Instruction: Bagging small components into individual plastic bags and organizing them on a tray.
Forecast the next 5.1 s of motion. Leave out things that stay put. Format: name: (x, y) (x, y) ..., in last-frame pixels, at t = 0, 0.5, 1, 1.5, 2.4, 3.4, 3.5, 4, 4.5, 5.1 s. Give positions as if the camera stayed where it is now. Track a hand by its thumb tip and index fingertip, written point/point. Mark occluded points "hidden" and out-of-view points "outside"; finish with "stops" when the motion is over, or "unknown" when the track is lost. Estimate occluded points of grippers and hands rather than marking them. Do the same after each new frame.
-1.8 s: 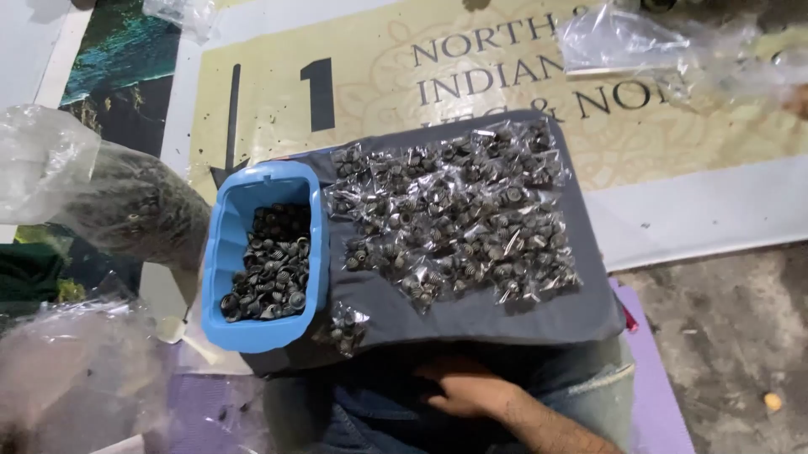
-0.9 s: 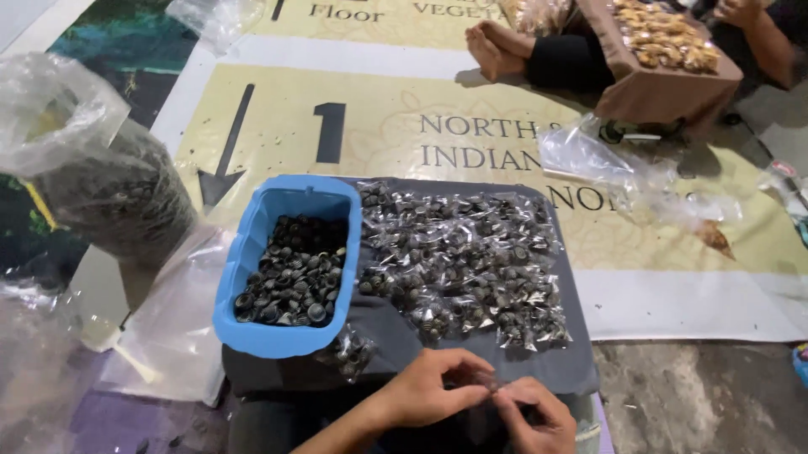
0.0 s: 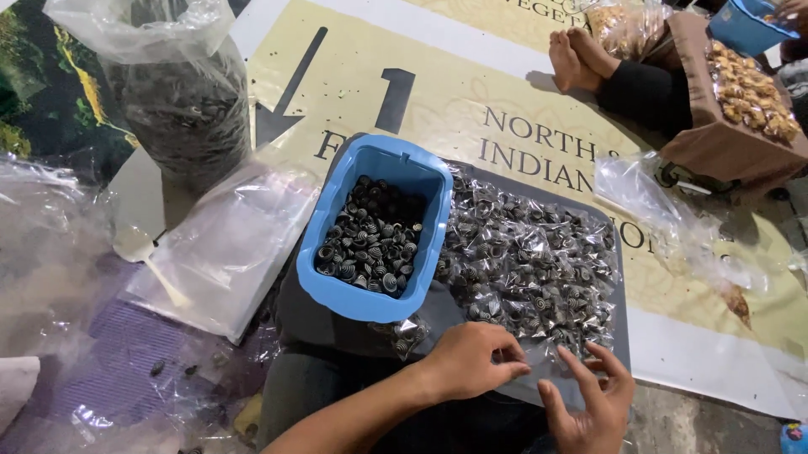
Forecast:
small clear plastic bag: (540, 361) (532, 356) (530, 352) (522, 321) (507, 331) (463, 311) (464, 316) (480, 320) (494, 316) (510, 354)
left hand: (522, 371)/(516, 364) (515, 365)/(512, 361) (514, 360)/(504, 356) (504, 327)/(497, 320) (496, 329)/(493, 322) (485, 304)/(452, 251) (485, 307)/(460, 255) (504, 326)/(485, 283) (516, 334)/(506, 295) (514, 358)/(540, 317)
right hand: (538, 382)/(560, 356) (537, 372)/(564, 349) (553, 366)/(560, 356) (538, 364)/(548, 343) (518, 344)/(524, 335) (471, 383)/(479, 344) (468, 375)/(477, 351) (485, 372)/(494, 348) (509, 369)/(514, 354) (514, 377)/(512, 361)

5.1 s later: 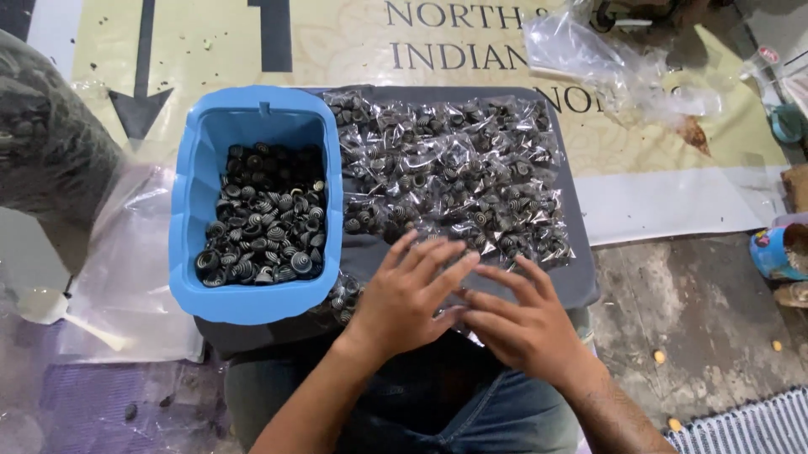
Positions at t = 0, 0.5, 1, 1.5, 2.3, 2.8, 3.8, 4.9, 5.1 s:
small clear plastic bag: (454, 303) (434, 278) (411, 260) (409, 251) (414, 252) (418, 249) (424, 247) (413, 247) (424, 250)
left hand: (461, 304)/(473, 255) (436, 283)/(434, 263) (428, 262)/(409, 241) (406, 259)/(397, 243) (405, 257)/(401, 242) (406, 253)/(403, 235) (413, 255)/(407, 236) (400, 249)/(396, 234) (406, 247)/(395, 236)
right hand: (466, 323)/(459, 310) (458, 303)/(457, 302) (439, 275)/(443, 274) (428, 264)/(408, 240) (246, 226)/(242, 203) (266, 227)/(250, 209) (289, 200)/(255, 182) (431, 254)/(410, 232) (369, 248)/(344, 229)

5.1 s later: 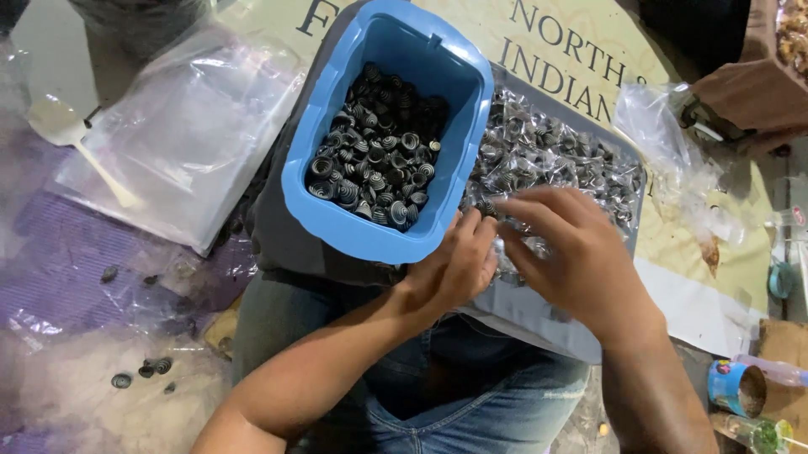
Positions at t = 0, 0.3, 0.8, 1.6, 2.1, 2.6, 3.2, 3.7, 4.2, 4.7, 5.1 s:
small black ridged cap: hidden hidden (381, 117) (401, 104) (552, 247) hidden hidden hidden hidden hidden hidden
small black ridged cap: hidden hidden hidden hidden hidden hidden hidden (379, 119) (532, 199) (538, 249) hidden
left hand: (487, 244)/(484, 229) (485, 254)/(493, 224) (488, 253)/(493, 241) (489, 257)/(493, 240) (489, 248)/(492, 231) stops
right hand: (499, 233)/(493, 204) (382, 152)/(366, 106) (377, 135)/(365, 115) (402, 122)/(391, 95) (546, 264)/(546, 237) (556, 261)/(558, 243) (376, 144)/(366, 99) (378, 121)/(365, 116) (537, 214)/(530, 198) (549, 269)/(538, 250) (547, 254)/(543, 224)

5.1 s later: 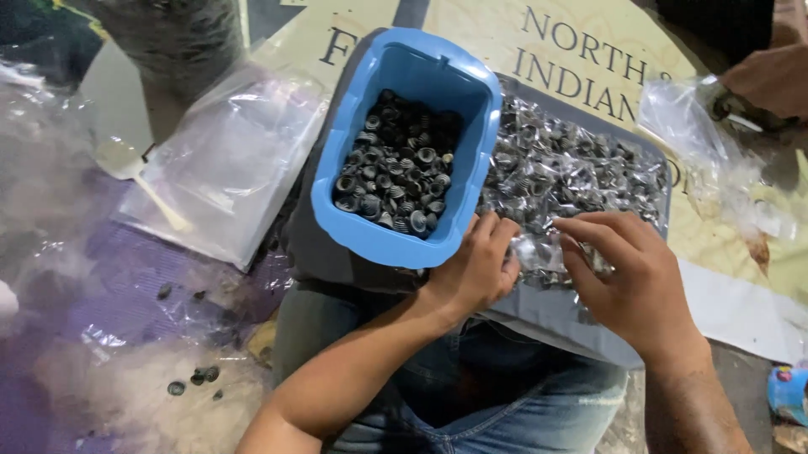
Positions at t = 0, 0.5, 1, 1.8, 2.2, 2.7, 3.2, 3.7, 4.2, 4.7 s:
small clear plastic bag: (528, 250) (509, 260) (516, 258) (529, 247) (526, 242) (548, 232) (554, 227) (550, 214) (535, 233) (537, 233)
small black ridged cap: hidden hidden (393, 116) (562, 241) (508, 237) hidden hidden hidden hidden hidden
left hand: (507, 254)/(515, 232) (506, 262)/(506, 238) (501, 258)/(506, 236) (507, 252)/(511, 230) (513, 247)/(513, 227) (540, 282)/(529, 212) (541, 280)/(537, 225) (520, 231)/(518, 223) (514, 228)/(517, 225) (520, 223)/(515, 221)
right hand: (563, 252)/(556, 224) (394, 132)/(384, 110) (392, 120)/(388, 115) (566, 254)/(556, 234) (556, 273)/(565, 234) (569, 252)/(565, 242) (573, 236)/(574, 248) (592, 218)/(609, 176) (545, 220)/(547, 238) (552, 230)/(567, 219)

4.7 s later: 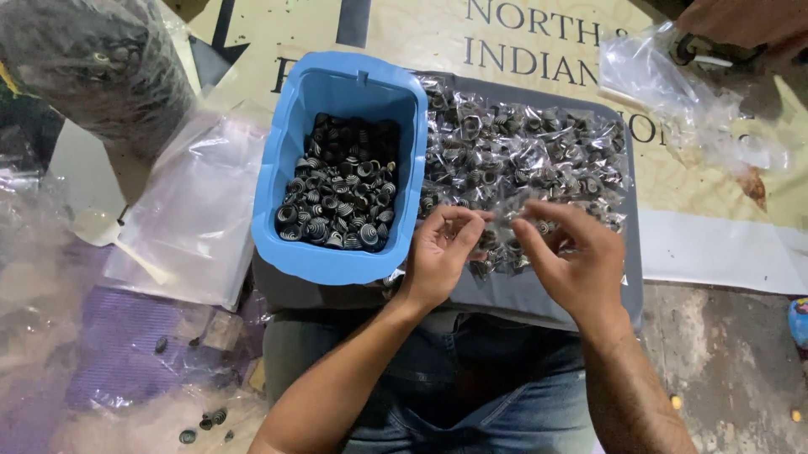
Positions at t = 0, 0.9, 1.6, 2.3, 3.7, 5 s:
small clear plastic bag: (502, 227) (495, 246) (502, 260) (490, 248) (491, 239) (504, 243)
small black ridged cap: hidden hidden hidden hidden (508, 231) (481, 244)
left hand: (484, 220)/(480, 218) (482, 236)/(481, 197) (509, 281)/(509, 244) (470, 254)/(484, 223) (477, 248)/(482, 218) (480, 254)/(483, 216)
right hand: (515, 222)/(528, 208) (527, 263)/(525, 253) (530, 283)/(528, 267) (356, 189)/(338, 155) (525, 247)/(517, 225) (540, 238)/(545, 230)

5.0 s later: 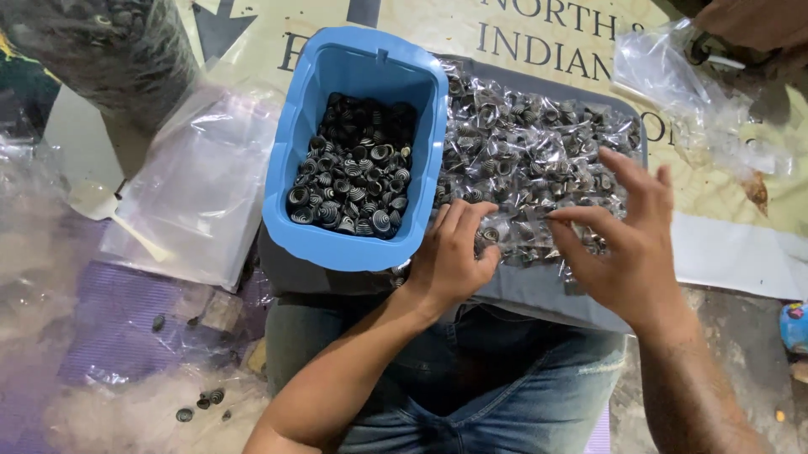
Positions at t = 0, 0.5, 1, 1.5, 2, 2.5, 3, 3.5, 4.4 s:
small clear plastic bag: (513, 235) (493, 239) (490, 235) (483, 229) (492, 229) (488, 236) (479, 226) (484, 230) (483, 234)
small black ridged cap: hidden hidden hidden hidden hidden hidden (373, 119) (499, 219) hidden
left hand: (487, 245)/(492, 207) (483, 249)/(489, 195) (481, 235)/(479, 188) (485, 240)/(475, 191) (475, 243)/(480, 197) (477, 252)/(480, 208) (483, 234)/(476, 202) (493, 230)/(482, 205) (488, 242)/(484, 205)
right hand: (549, 230)/(555, 222) (483, 274)/(483, 257) (480, 267)/(483, 254) (481, 264)/(476, 249) (535, 211)/(542, 185) (376, 141)/(372, 133) (378, 133)/(370, 123) (519, 244)/(502, 211) (476, 263)/(483, 246)

